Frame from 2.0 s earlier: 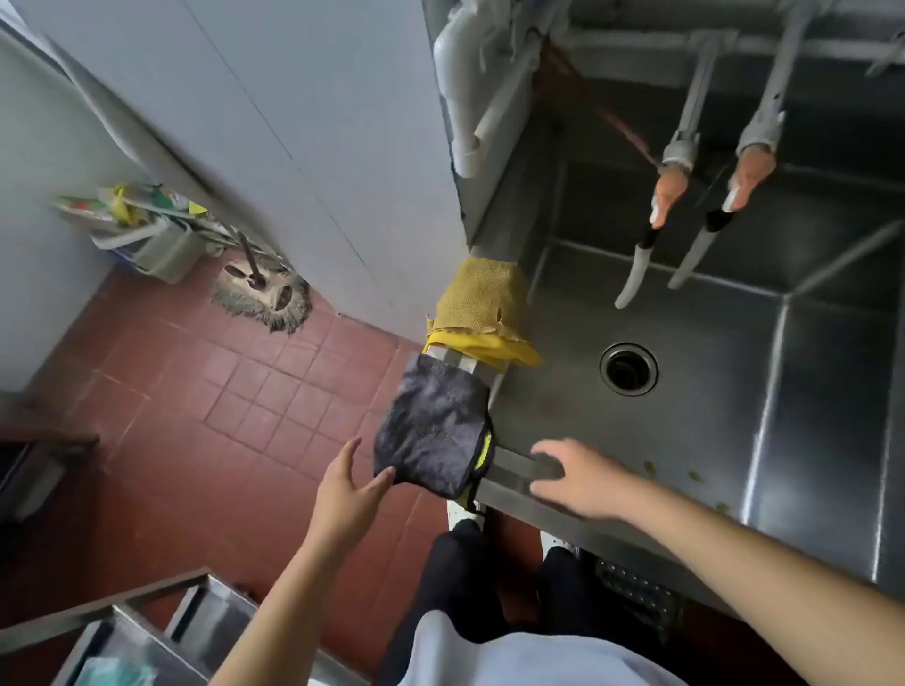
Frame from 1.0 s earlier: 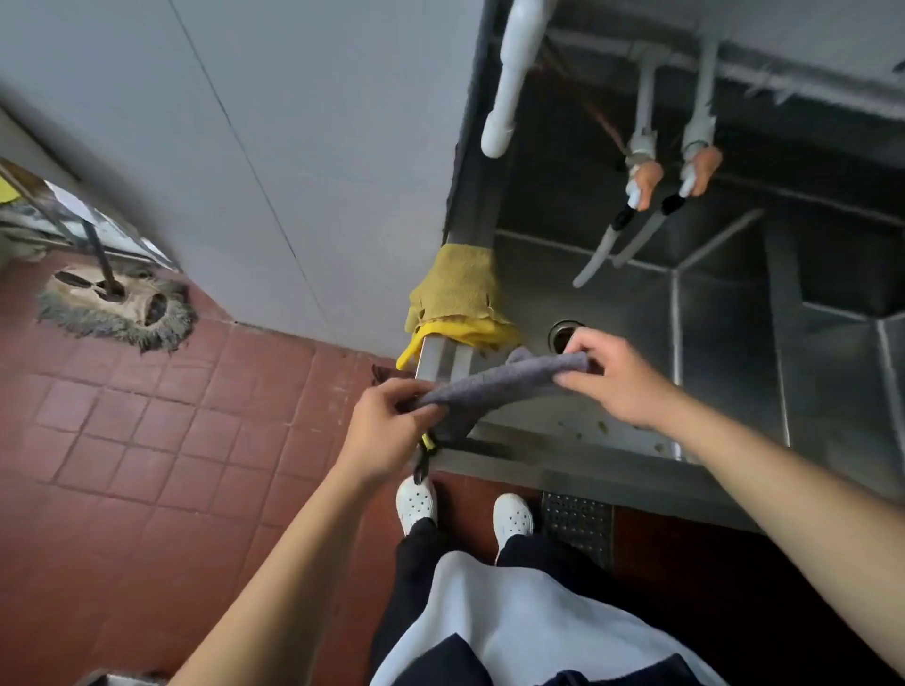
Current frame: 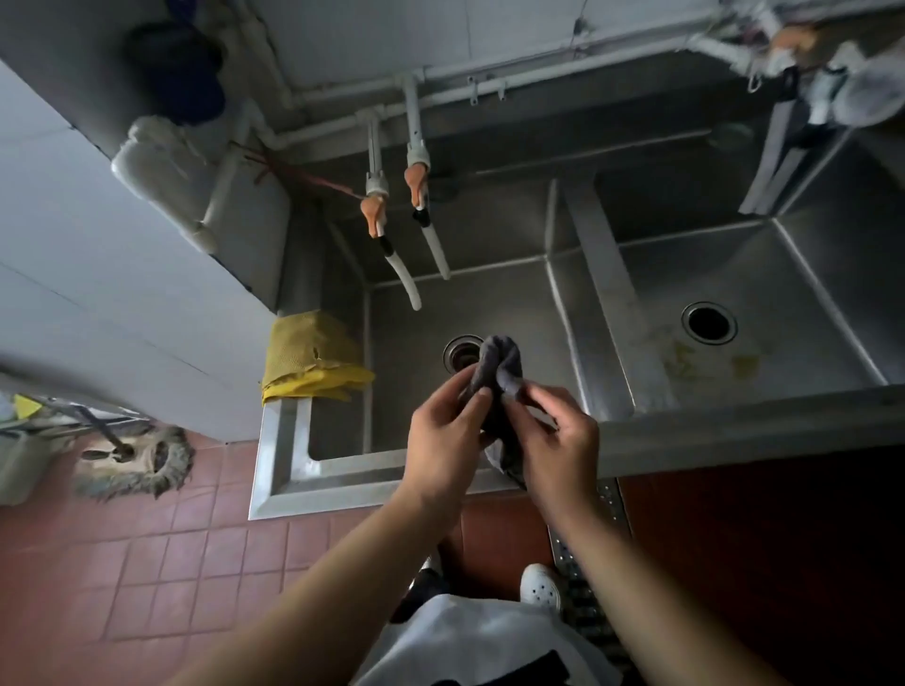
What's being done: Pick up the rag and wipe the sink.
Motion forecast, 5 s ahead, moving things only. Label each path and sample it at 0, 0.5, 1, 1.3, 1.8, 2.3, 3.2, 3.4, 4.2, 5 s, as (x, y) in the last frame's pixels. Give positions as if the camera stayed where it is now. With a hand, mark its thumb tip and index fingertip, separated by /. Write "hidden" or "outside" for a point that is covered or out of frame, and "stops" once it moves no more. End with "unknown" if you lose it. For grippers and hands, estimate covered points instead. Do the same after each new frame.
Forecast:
dark gray cleaning rag: (499, 389) (526, 390) (511, 332) (497, 337) (505, 354) (485, 290) (434, 302) (434, 308) (411, 288) (391, 335)
left hand: (489, 394)/(500, 364) (526, 388)/(559, 376) (495, 310)/(501, 306) (485, 313)/(493, 297) (471, 352)/(468, 344) (432, 408)/(407, 386) (409, 371)/(397, 340) (431, 343)/(418, 326) (435, 294)/(420, 275) (416, 336)/(399, 322)
right hand: (508, 399)/(509, 381) (507, 415)/(523, 383) (533, 312)/(526, 297) (504, 334)/(497, 318) (499, 347)/(504, 343) (479, 301)/(477, 295) (440, 331)/(428, 316) (465, 351)/(465, 319) (488, 351)/(502, 320) (469, 386)/(481, 361)

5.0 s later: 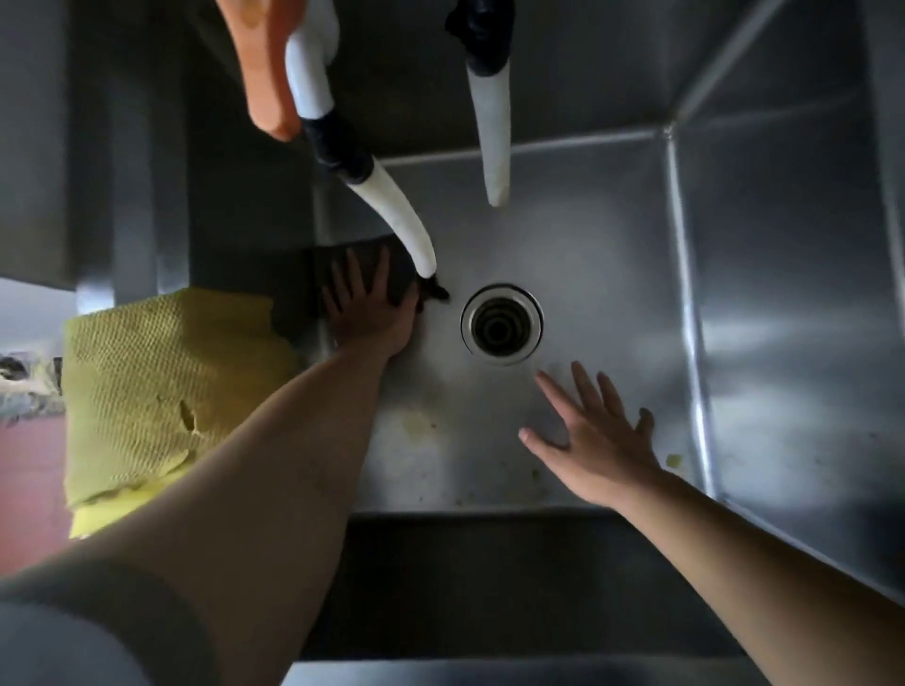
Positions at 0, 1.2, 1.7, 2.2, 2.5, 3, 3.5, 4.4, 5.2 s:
dark gray cleaning rag: (368, 287) (403, 470) (390, 451) (599, 436) (562, 415) (502, 389) (599, 439) (655, 345) (379, 483)
left hand: (414, 287)/(381, 253) (405, 506)/(434, 461) (447, 439)/(396, 438) (662, 452)/(600, 412) (570, 451)/(544, 377) (503, 431)/(498, 377) (600, 492)/(609, 442) (665, 393)/(668, 344) (456, 473)/(392, 468)
right hand: (520, 427)/(539, 366) (754, 479)/(716, 397) (778, 510)/(715, 432) (807, 461)/(752, 387) (807, 449)/(754, 380) outside (878, 561)/outside (887, 583)/outside (595, 487)/(597, 425)

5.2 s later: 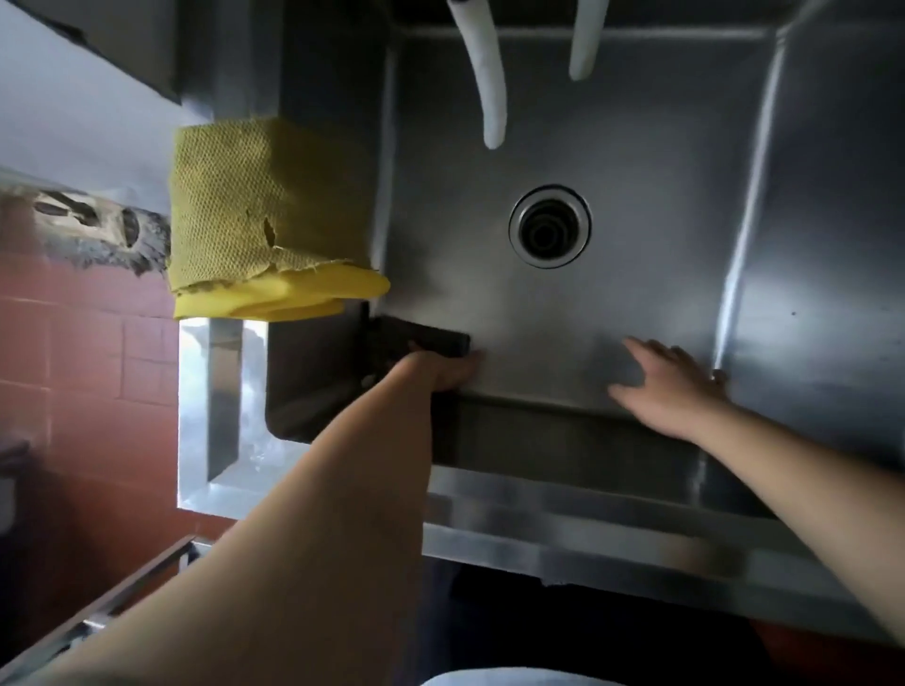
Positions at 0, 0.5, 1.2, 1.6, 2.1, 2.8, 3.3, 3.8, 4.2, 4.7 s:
dark gray cleaning rag: (413, 349) (422, 350) (618, 360) (779, 337) outside (696, 321) (824, 327) outside outside outside
left hand: (482, 355)/(425, 344) (426, 379)/(441, 321) (639, 368)/(631, 340) (745, 371)/(764, 329) outside (710, 278)/(704, 287) (848, 286)/(846, 301) outside outside outside
right hand: (607, 381)/(623, 332) (657, 465)/(666, 422) outside outside outside outside outside outside outside outside

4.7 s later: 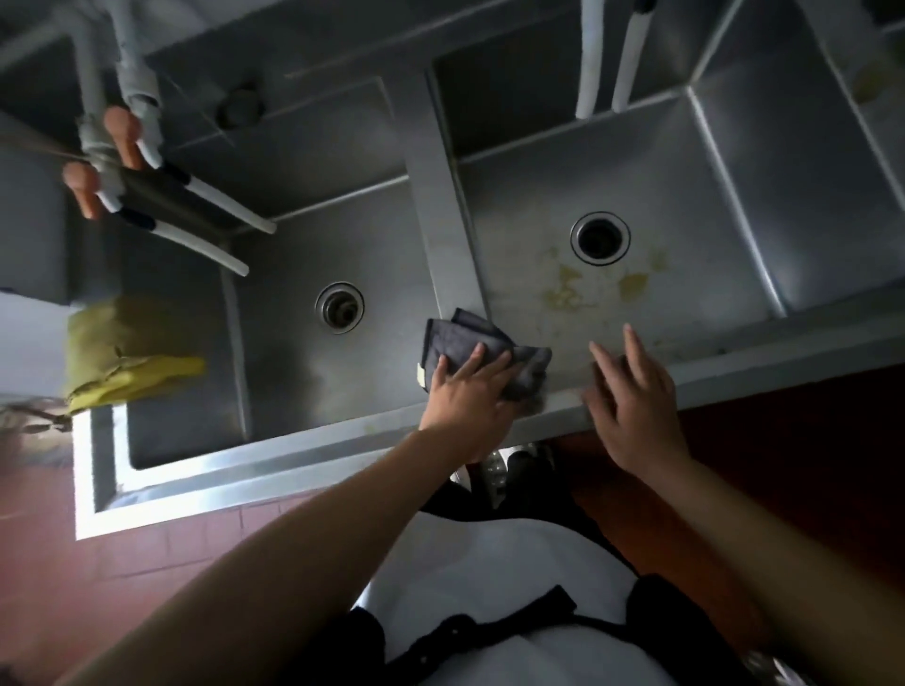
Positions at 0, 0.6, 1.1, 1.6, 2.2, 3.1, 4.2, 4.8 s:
dark gray cleaning rag: (478, 359) (365, 425) (218, 462) (339, 441) (783, 338) (600, 288) (500, 176) (536, 308)
left hand: (515, 394)/(521, 353) (397, 457)/(393, 414) (241, 476)/(246, 453) (383, 431)/(361, 420) (875, 351)/(829, 333) (510, 220)/(484, 207) (456, 209)/(442, 185) (483, 261)/(465, 245)
right hand: (587, 391)/(594, 352) (494, 502)/(474, 432) (492, 497)/(481, 423) (567, 496)/(543, 430) outside (601, 265)/(595, 260) (460, 187)/(459, 163) (536, 344)/(505, 334)

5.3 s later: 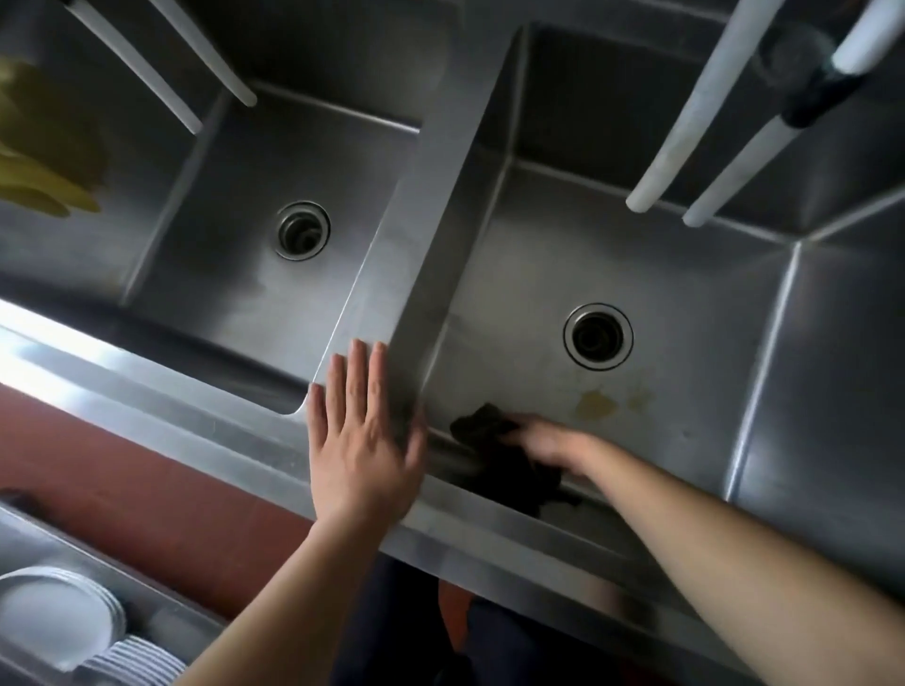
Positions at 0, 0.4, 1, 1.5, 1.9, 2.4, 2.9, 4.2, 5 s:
dark gray cleaning rag: (506, 455) (584, 302) (471, 392) (561, 468) (577, 455) (680, 474) (564, 409) (604, 416) (597, 239)
left hand: (417, 409)/(371, 346) (416, 422)/(374, 347) (414, 430)/(371, 346) (413, 428)/(373, 346) (409, 429)/(368, 348) (520, 525)/(532, 448) (551, 414)/(563, 392) (593, 435)/(618, 402) (611, 252)/(601, 213)
right hand: (494, 438)/(480, 420) (565, 305)/(552, 279) (461, 438)/(440, 425) (565, 473)/(552, 462) (593, 455)/(581, 454) (696, 460)/(694, 447) (683, 415)/(671, 418) (622, 465)/(699, 407) (705, 389)/(731, 354)

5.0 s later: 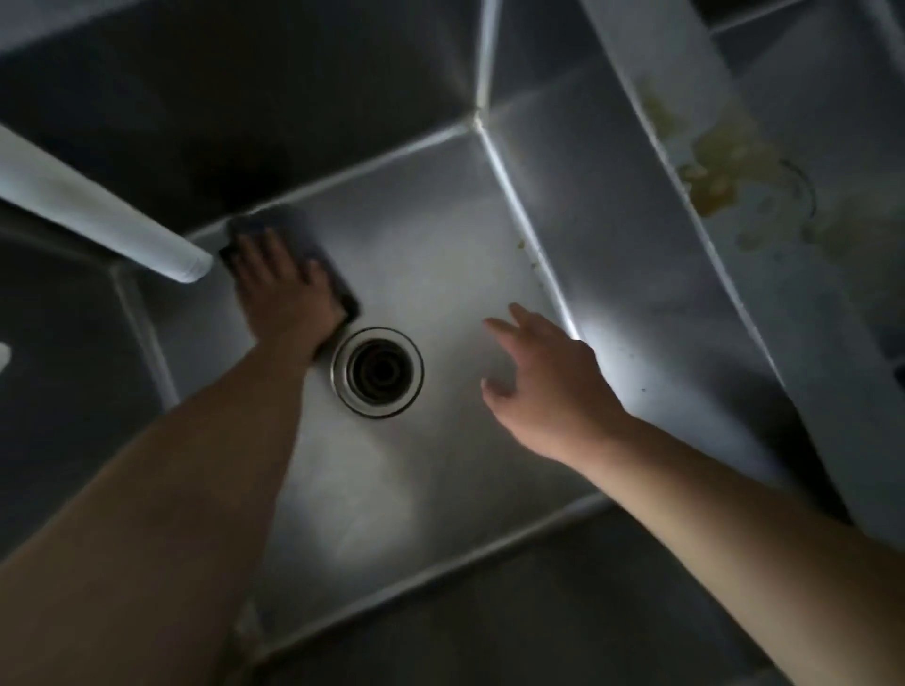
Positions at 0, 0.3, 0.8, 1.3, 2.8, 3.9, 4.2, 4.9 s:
dark gray cleaning rag: (290, 269) (330, 244) (502, 259) (438, 221) (461, 516) (312, 606) (317, 581) (288, 559)
left hand: (315, 270)/(269, 239) (359, 244)/(311, 213) (530, 272)/(511, 224) (464, 208)/(441, 166) (463, 557)/(500, 517) outside outside outside
right hand: (483, 374)/(482, 307) (617, 346)/(593, 278) (702, 345)/(725, 229) (706, 350)/(725, 225) (574, 600)/(588, 545) (350, 614)/(284, 604) (336, 606)/(271, 620) (290, 557)/(251, 512)

